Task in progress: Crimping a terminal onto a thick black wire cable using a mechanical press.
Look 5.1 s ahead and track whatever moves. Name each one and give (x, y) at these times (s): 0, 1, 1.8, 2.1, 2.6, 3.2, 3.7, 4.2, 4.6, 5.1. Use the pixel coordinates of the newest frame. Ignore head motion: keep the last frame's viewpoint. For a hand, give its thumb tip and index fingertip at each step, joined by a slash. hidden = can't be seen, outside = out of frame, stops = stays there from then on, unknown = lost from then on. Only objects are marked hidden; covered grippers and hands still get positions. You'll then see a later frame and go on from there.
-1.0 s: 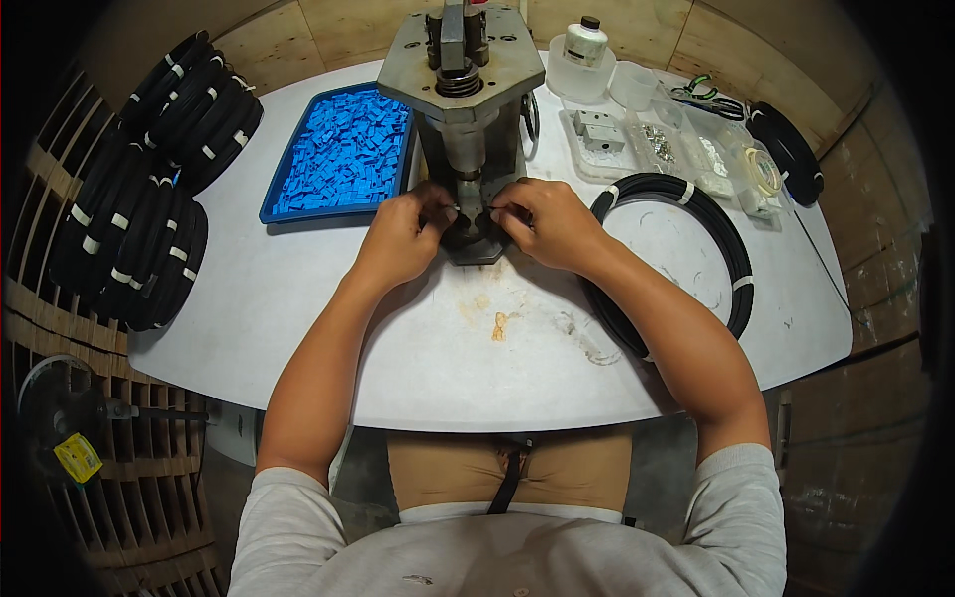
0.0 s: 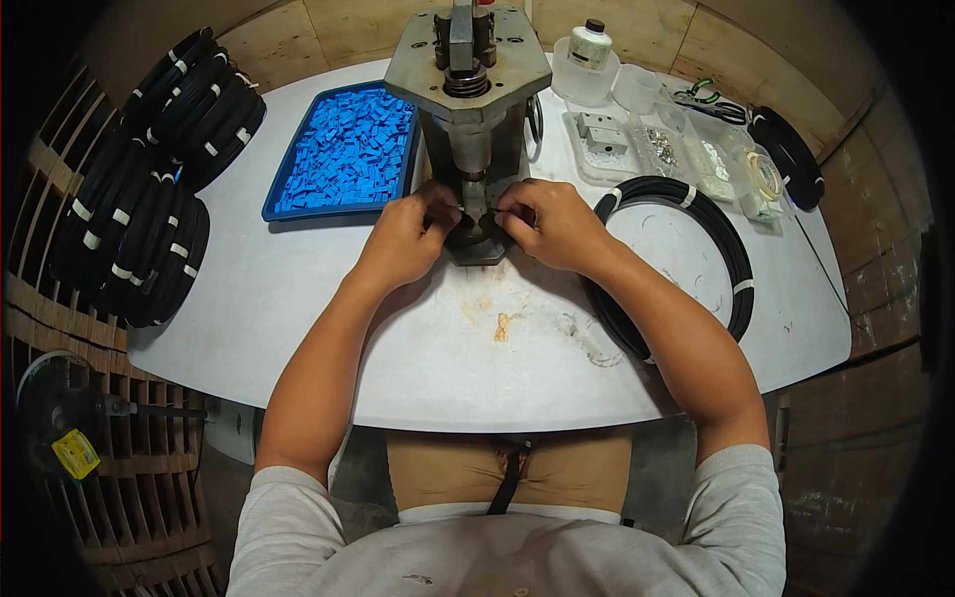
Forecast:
black cable coil with white tape bands: (667, 269) (667, 269) (667, 269) (667, 269) (667, 269) (667, 269) (667, 269) (692, 284) (720, 279) (753, 235)
left hand: (449, 217)/(450, 208) (451, 215)/(451, 206) (450, 214)/(452, 205) (456, 229)/(453, 222) (488, 246)/(481, 234) (582, 237)/(578, 224) (594, 217)/(589, 208) (587, 212)/(587, 211) (597, 168)/(597, 169) (725, 211)/(716, 152)
right hand: (506, 219)/(504, 210) (512, 222)/(508, 211) (508, 222)/(507, 215) (511, 232)/(511, 224) (526, 250)/(528, 240) (578, 226)/(583, 231) (604, 203)/(606, 208) (642, 338)/(667, 321) (697, 338)/(721, 318) (817, 219)/(815, 246)

